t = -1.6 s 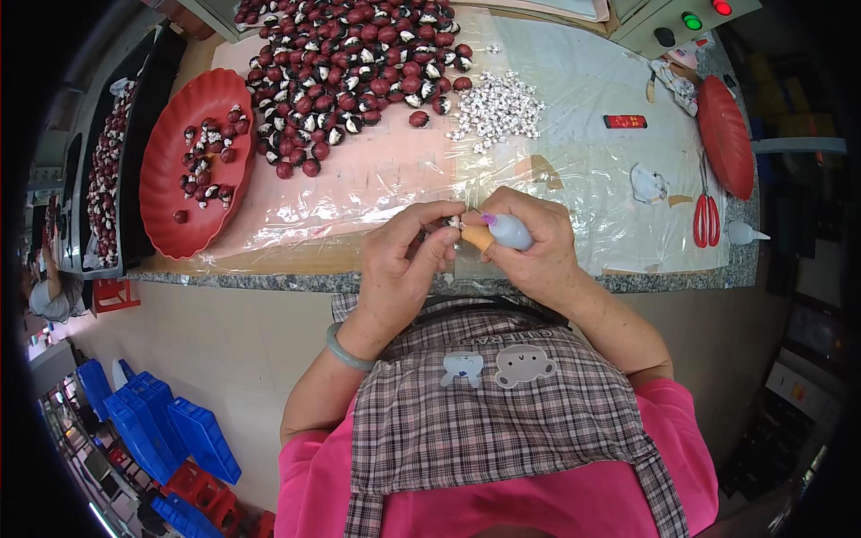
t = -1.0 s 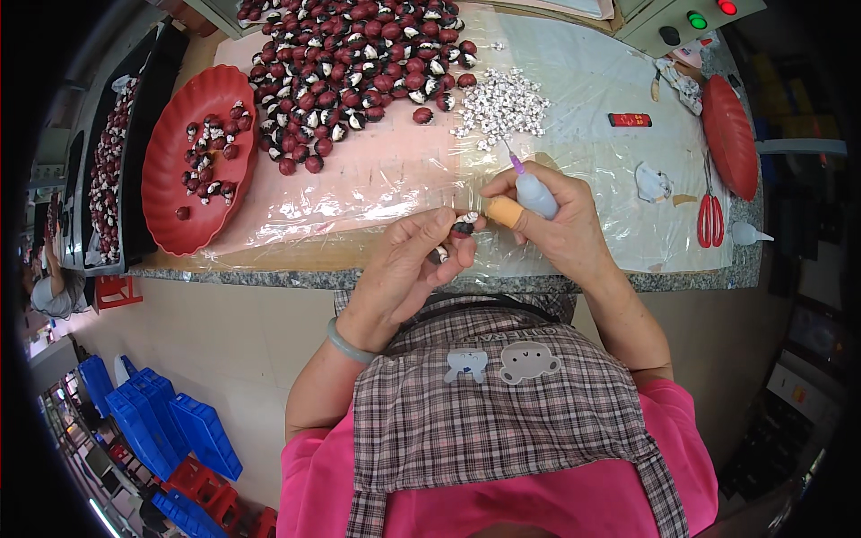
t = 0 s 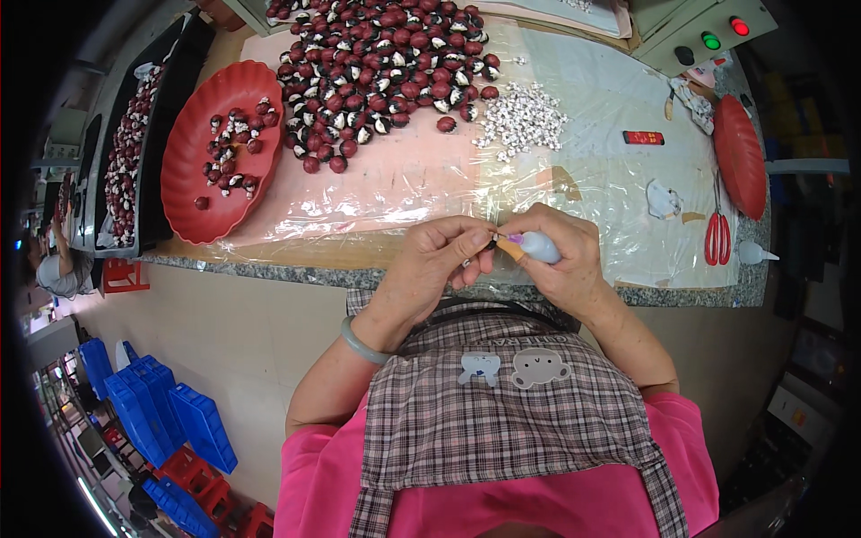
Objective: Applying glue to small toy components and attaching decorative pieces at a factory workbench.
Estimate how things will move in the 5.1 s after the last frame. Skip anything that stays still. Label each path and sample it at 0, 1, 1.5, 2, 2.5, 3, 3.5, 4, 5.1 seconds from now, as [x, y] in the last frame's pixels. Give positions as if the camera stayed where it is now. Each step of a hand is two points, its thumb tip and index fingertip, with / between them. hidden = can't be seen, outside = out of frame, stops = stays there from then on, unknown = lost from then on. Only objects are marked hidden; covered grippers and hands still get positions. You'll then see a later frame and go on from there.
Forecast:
glue bottle with purple nozzle: [537, 246] [570, 218] [579, 206] [580, 220] [576, 226] [597, 162] [568, 150] [563, 199] [551, 233]
maroon, black and white toy body: [490, 242] [415, 149] hidden hidden hidden hidden hidden hidden hidden
maroon, black and white toy body: [465, 262] [414, 163] hidden hidden hidden hidden hidden hidden hidden
maroon, black and white toy body: [445, 124] [446, 146] [475, 210] [478, 216] [482, 217] [471, 211] [472, 210] [485, 212] [488, 230]
small white decorative piece: hidden hidden hidden hidden hidden hidden hidden [513, 212] [499, 225]
left hand: [479, 230]/[497, 231] [442, 153]/[432, 142] [460, 209]/[477, 192] [471, 224]/[482, 200] [476, 223]/[484, 200] [467, 217]/[476, 194] [463, 215]/[476, 194] [480, 220]/[490, 194] [493, 235]/[500, 211]
right hand: [504, 245]/[509, 230] [538, 225]/[550, 190] [569, 213]/[569, 176] [577, 220]/[584, 167] [563, 231]/[580, 180] [584, 169]/[586, 142] [556, 157]/[564, 142] [526, 211]/[526, 203] [512, 233]/[512, 226]

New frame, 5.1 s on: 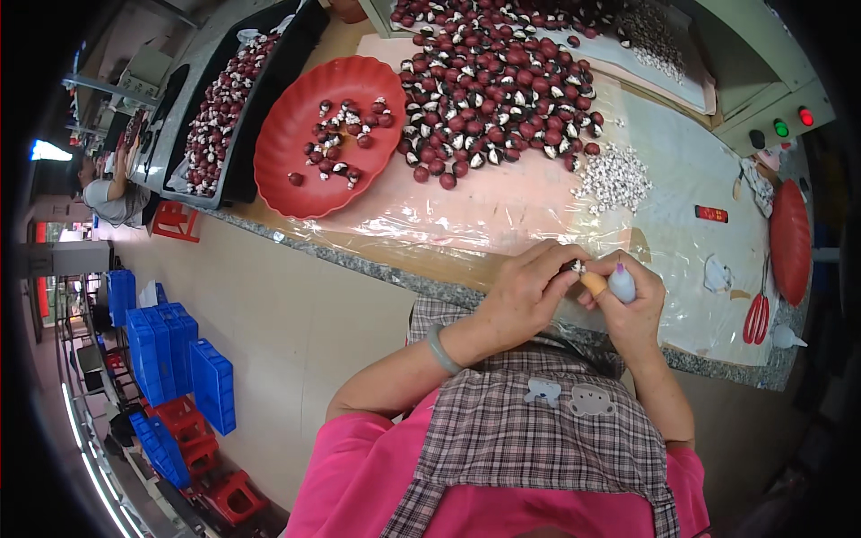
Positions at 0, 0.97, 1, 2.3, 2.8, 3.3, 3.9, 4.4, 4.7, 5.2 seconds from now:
glue bottle with purple nozzle: [622, 282] [622, 272] [622, 274] [651, 252] [657, 256] [654, 269] [644, 272] [680, 240] [661, 218] [645, 222]
left hand: [573, 274]/[584, 254] [469, 152]/[473, 121] [473, 155]/[476, 125] [552, 241]/[565, 220] [554, 250]/[567, 228] [553, 257]/[567, 235] [557, 257]/[570, 239] [547, 249]/[560, 231] stops
right hand: [588, 276]/[590, 269] [591, 273]/[592, 258] [591, 272]/[592, 258] [639, 258]/[653, 224] [646, 263]/[663, 223] [647, 271]/[667, 227] [630, 277]/[654, 232] [669, 245]/[679, 227] [642, 221]/[644, 198] [634, 226]/[639, 208]

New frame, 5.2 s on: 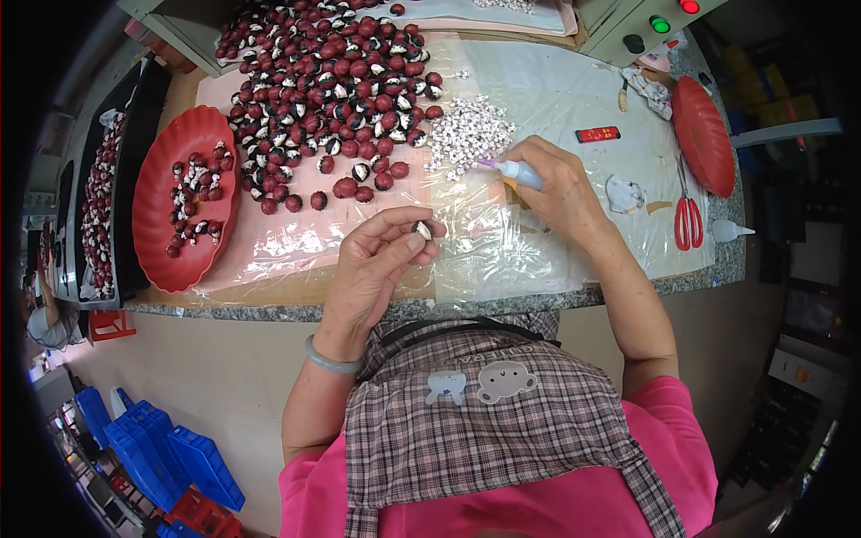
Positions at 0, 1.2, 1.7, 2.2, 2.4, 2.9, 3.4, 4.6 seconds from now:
glue bottle with purple nozzle: [521, 172] [500, 242] [519, 234] [531, 214] [541, 209] [543, 215] [535, 221] [459, 183]
maroon, black and white toy body: [422, 230] [441, 241] hidden hidden hidden hidden hidden hidden
maroon, black and white toy body: [398, 169] [398, 169] [401, 169] [415, 208] [429, 219] [437, 228] hidden [392, 247]
left hand: [418, 237]/[427, 211] [445, 250]/[444, 225] [394, 177]/[403, 160] [407, 213]/[419, 184] [421, 228]/[430, 199] [434, 239]/[442, 210] unknown
right hand: [510, 180]/[510, 159] [462, 247]/[468, 236] [483, 244]/[483, 219] [519, 224]/[521, 193] [532, 218]/[533, 182] [545, 218]/[550, 163] [536, 220]/[541, 170] [456, 193]/[457, 173]

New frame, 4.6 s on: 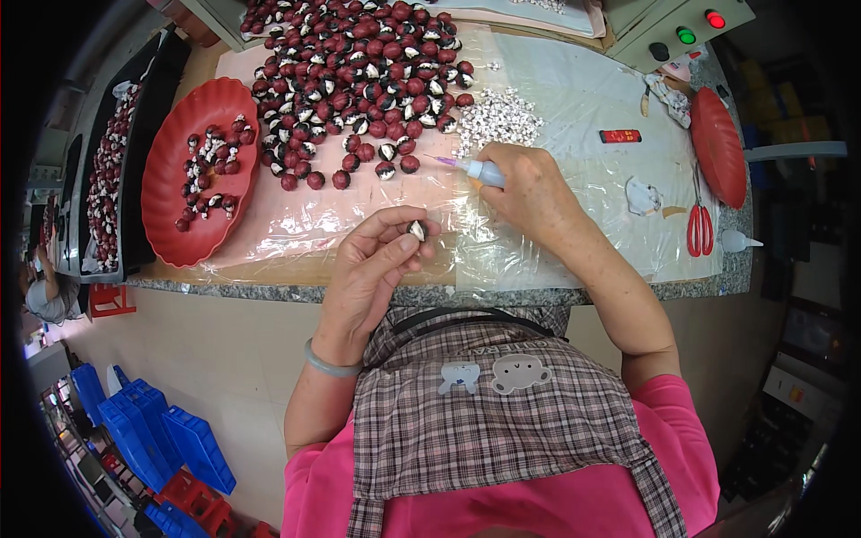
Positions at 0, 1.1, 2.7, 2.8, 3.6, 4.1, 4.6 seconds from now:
glue bottle with purple nozzle: [486, 172] [514, 238] [539, 211] [541, 210] [562, 219] [556, 224] [556, 175]
maroon, black and white toy body: [417, 230] [460, 233] hidden hidden hidden hidden hidden
maroon, black and white toy body: [386, 169] [386, 169] [431, 213] [433, 214] [456, 224] [460, 225] [446, 220]
left hand: [410, 237]/[421, 210] [464, 246]/[470, 221] [412, 209]/[432, 191] [415, 212]/[435, 193] [444, 225]/[459, 206] [446, 226]/[461, 207] [435, 225]/[447, 200]
right hand: [482, 182]/[485, 162] [480, 239]/[486, 230] [535, 215]/[525, 188] [536, 215]/[527, 186] [558, 222]/[566, 164] [544, 232]/[559, 174] [543, 187]/[546, 158]

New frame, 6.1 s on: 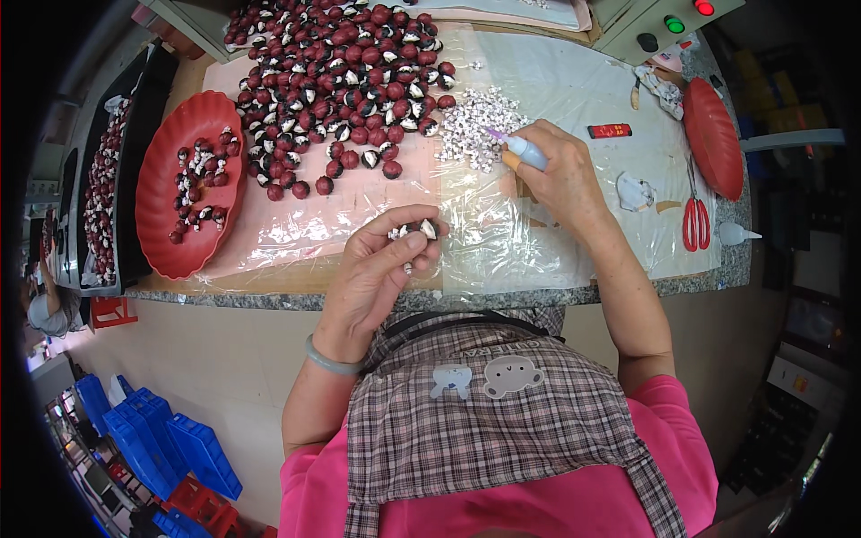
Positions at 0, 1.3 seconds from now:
glue bottle with purple nozzle: [526, 152] [496, 175]
right hand: [513, 159]/[516, 141] [494, 182]/[487, 164]

